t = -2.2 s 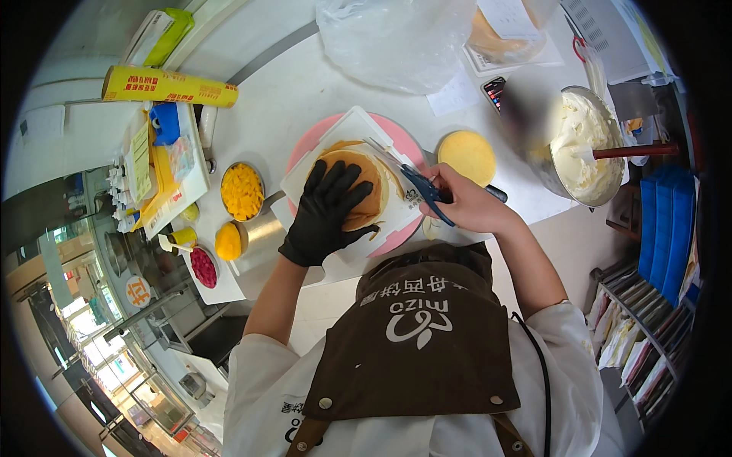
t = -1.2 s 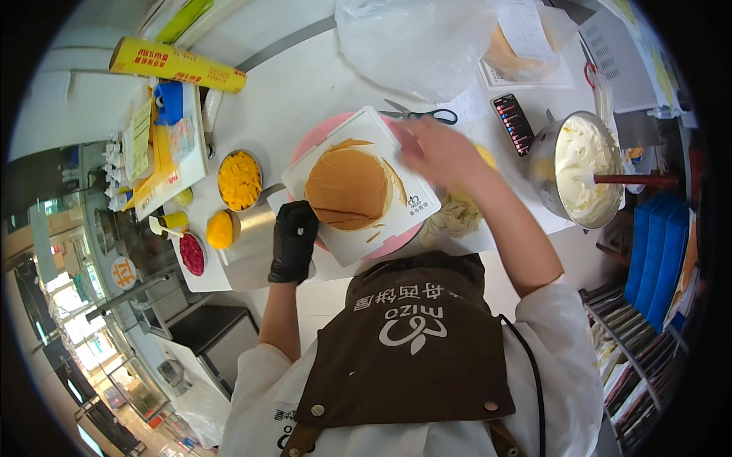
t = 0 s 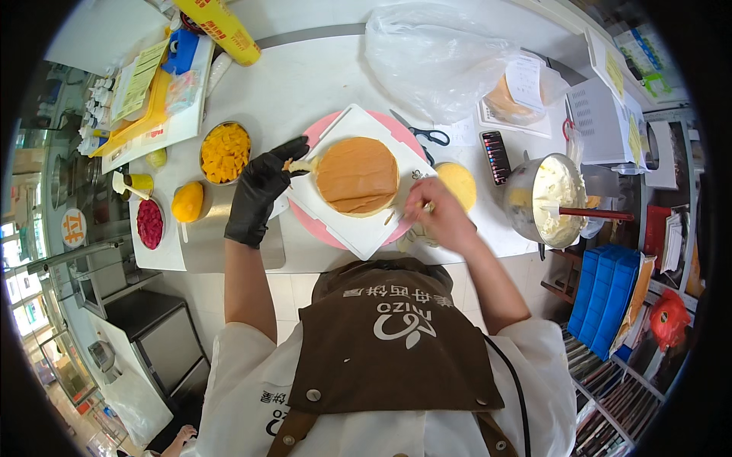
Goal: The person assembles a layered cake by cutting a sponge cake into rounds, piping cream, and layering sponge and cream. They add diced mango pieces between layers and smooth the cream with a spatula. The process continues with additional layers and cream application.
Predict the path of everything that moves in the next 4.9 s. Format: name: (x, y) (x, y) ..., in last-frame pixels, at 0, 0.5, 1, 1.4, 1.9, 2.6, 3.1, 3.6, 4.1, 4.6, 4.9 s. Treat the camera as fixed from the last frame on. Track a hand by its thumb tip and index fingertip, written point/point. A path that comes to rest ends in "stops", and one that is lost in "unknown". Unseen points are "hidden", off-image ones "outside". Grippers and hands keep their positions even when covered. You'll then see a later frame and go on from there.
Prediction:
sponge trimming strips: (301, 166) (305, 211) (404, 240) (559, 233) (577, 229) (577, 229) (573, 224) hidden hidden hidden hidden
lined plastic waste bin: hidden hidden (589, 202) (589, 202) (589, 202) (589, 202) (589, 202) (589, 202) (598, 202) (592, 224) (578, 242)
left hand: (290, 167)/(289, 170) (281, 193)/(295, 175) (486, 268)/(485, 260) (601, 290)/(615, 269) (483, 297)/(481, 283) (473, 280)/(469, 281) (498, 333)/(489, 338) (506, 331)/(496, 336) (496, 345)/(486, 349) (479, 349)/(470, 351) (452, 358)/(444, 355)
right hand: (410, 207)/(412, 203) (397, 206)/(399, 202) (480, 289)/(475, 259) (606, 273)/(609, 262) (655, 228)/(653, 228) (617, 222)/(624, 220) (566, 225)/(563, 228) (574, 232)/(570, 232) (571, 220)/(562, 222) (538, 229)/(530, 230) (507, 261)/(502, 259)

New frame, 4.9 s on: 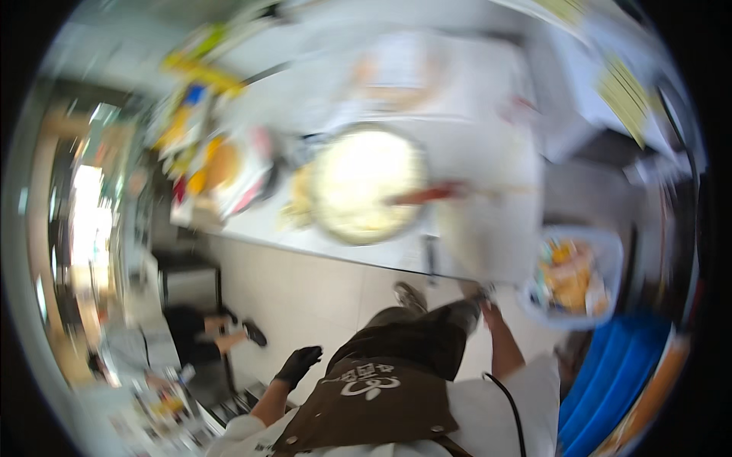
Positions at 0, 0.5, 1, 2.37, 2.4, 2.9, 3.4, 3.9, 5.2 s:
white square cake board: (236, 169) (236, 169) (251, 157) (240, 155) (236, 155) (242, 157) stops
brown-topped sliced sponge cake: (223, 163) (223, 163) (239, 153) (230, 149) (229, 150) (237, 153) (234, 155) (210, 159) (235, 163)
yellow sponge round: (302, 185) (302, 185) (302, 185) (302, 185) (302, 185) (302, 185) (343, 181) (219, 148) (234, 150)
left hand: (318, 351)/(322, 349) (231, 248)/(254, 242) (221, 151)/(227, 150) (211, 157)/(221, 152) (209, 156)/(219, 151) (229, 151)/(227, 149) (224, 153)/(226, 148) (199, 157)/(218, 150) (221, 154)/(225, 147)
right hand: (474, 295)/(475, 292) (377, 287)/(380, 279) (248, 193)/(244, 182) (266, 166)/(263, 151) (260, 173)/(256, 159) (276, 168)/(269, 151) (343, 178)/(359, 169) (223, 133)/(236, 116) (250, 144)/(263, 128)

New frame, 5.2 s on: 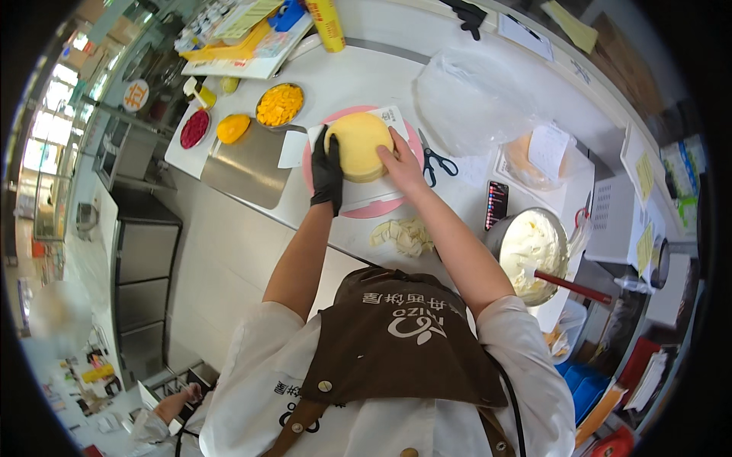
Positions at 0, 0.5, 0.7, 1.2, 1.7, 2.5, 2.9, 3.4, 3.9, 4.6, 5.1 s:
yellow sponge round: (359, 144) (355, 140) (354, 143) (361, 145) (361, 145) (361, 145) (361, 145) (356, 159) (361, 160) (365, 161) (362, 155)
steel bowl of cream: (528, 254) (528, 254) (528, 254) (528, 254) (525, 254) (565, 235) stops
red-handled spatula: (566, 284) (566, 284) (566, 284) (566, 284) (565, 279) (605, 241) stops
cream-filled piping bag: hidden hidden (541, 313) (541, 313) (534, 284) (539, 288) (544, 298) stops
crumpled pale cloth: (404, 235) (404, 235) (404, 235) (404, 235) (404, 235) (404, 235) (404, 235) (399, 236) (439, 232) stops
left hand: (335, 138)/(330, 127) (318, 137)/(324, 130) (325, 140)/(323, 130) (445, 232)/(460, 220) (479, 245)/(466, 258) (531, 255)/(526, 251) (325, 192)/(337, 190) (307, 173)/(319, 176) (314, 140)/(324, 151) (320, 141)/(328, 159) (306, 127)/(308, 130)
right hand: (382, 147)/(392, 131) (374, 141)/(383, 129) (376, 147)/(385, 136) (475, 318)/(468, 323) (511, 287)/(529, 272) (541, 280)/(553, 280) (498, 280)/(498, 277) (400, 250)/(397, 235) (426, 185)/(433, 185) (414, 175)/(409, 186) (438, 199)/(439, 197)

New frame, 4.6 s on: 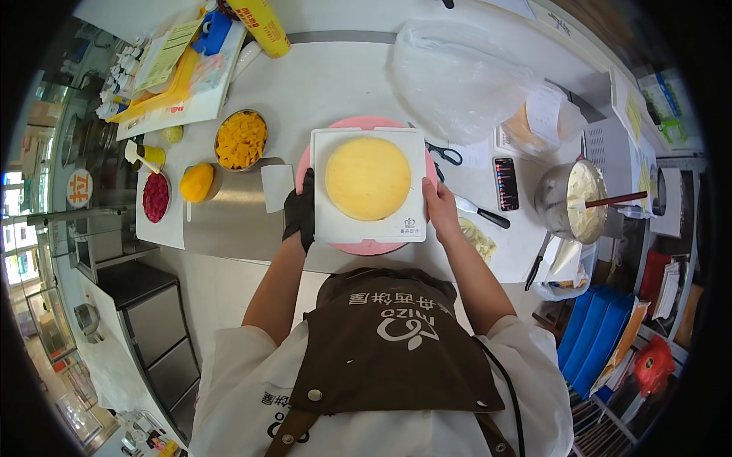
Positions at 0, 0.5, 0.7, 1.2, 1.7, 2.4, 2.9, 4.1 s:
yellow sponge round: (367, 178) (362, 174) (366, 175) (365, 177) (367, 176) (441, 231) (446, 236) (448, 233)
cream-filled piping bag: (565, 254) (565, 254) (565, 254) (565, 254) (565, 254) (565, 254) (555, 258) (533, 175)
crumpled pale cloth: (476, 240) (476, 240) (476, 249) (479, 241) (511, 257) stops
left hand: (310, 172)/(323, 186) (290, 163)/(291, 161) (336, 164)/(320, 145) (373, 171)/(354, 147) (378, 172)/(352, 142) (442, 226)/(428, 187) (444, 231)/(434, 211) (384, 257)/(370, 226)
right hand: (425, 179)/(420, 190) (453, 195)/(452, 191) (455, 224)/(456, 200) (469, 260)/(472, 241) (440, 219)/(452, 195) (468, 233)/(475, 196) (564, 243)/(566, 241) (590, 166)/(584, 155)

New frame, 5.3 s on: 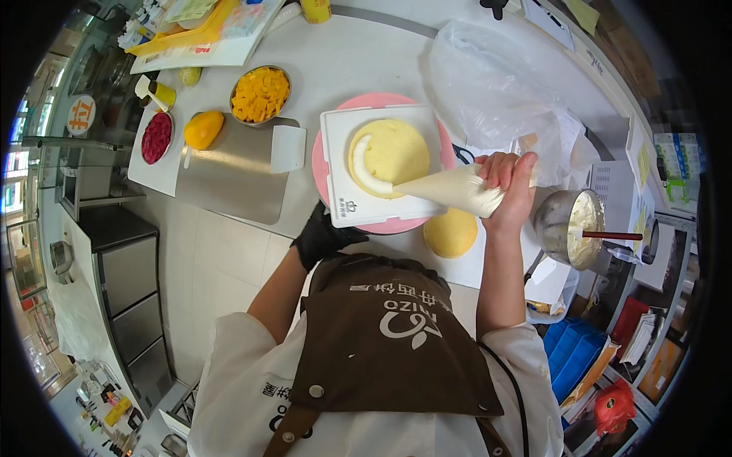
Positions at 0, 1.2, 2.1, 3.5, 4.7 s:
white square cake board: (383, 165) (382, 164) (384, 165) (339, 155) hidden
pink cake turntable: (382, 165) (382, 165) (384, 166) (340, 156) hidden
brown-topped sliced sponge cake: (389, 158) (388, 157) (393, 159) (327, 146) hidden
cream-filled piping bag: (460, 189) (561, 163) (425, 162) (514, 263) (503, 204)
black-handled palette knife: (480, 213) (480, 213) (480, 213) (480, 213) (500, 206)
left hand: (329, 195)/(356, 194) (296, 176)/(341, 184) (315, 185)/(357, 192) (359, 215)/(367, 235) unknown
right hand: (536, 155)/(504, 185) (651, 172)/(620, 142) (468, 107)/(456, 152) (498, 241)/(493, 257) (512, 230)/(506, 208)

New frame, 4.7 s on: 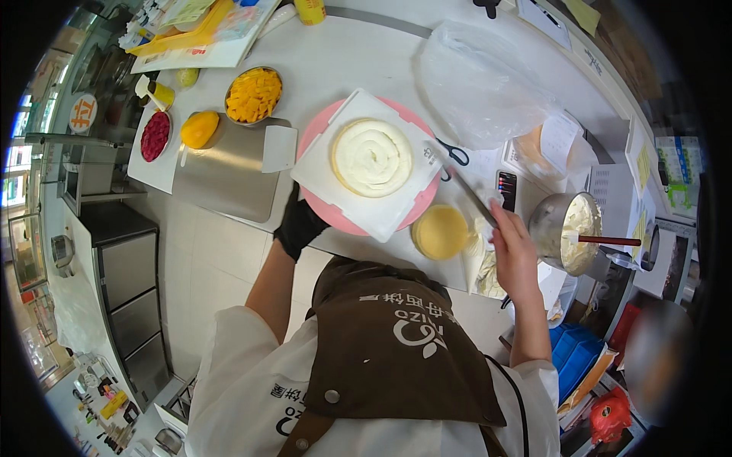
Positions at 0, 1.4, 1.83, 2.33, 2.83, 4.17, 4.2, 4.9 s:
brown-topped sliced sponge cake: hidden (370, 158) (369, 157) (372, 157) (375, 156) (369, 155) (375, 154) (384, 152)
black-handled palette knife: (480, 206) (438, 194) (450, 198) (423, 212) (427, 204) (401, 218) (427, 208) (385, 225)
right hand: (498, 231)/(492, 208) (464, 230)/(452, 202) (464, 232)/(451, 207) (449, 238)/(437, 212) (451, 239)/(444, 211) (440, 237)/(429, 211) (445, 234)/(435, 208) (416, 249)/(398, 223)

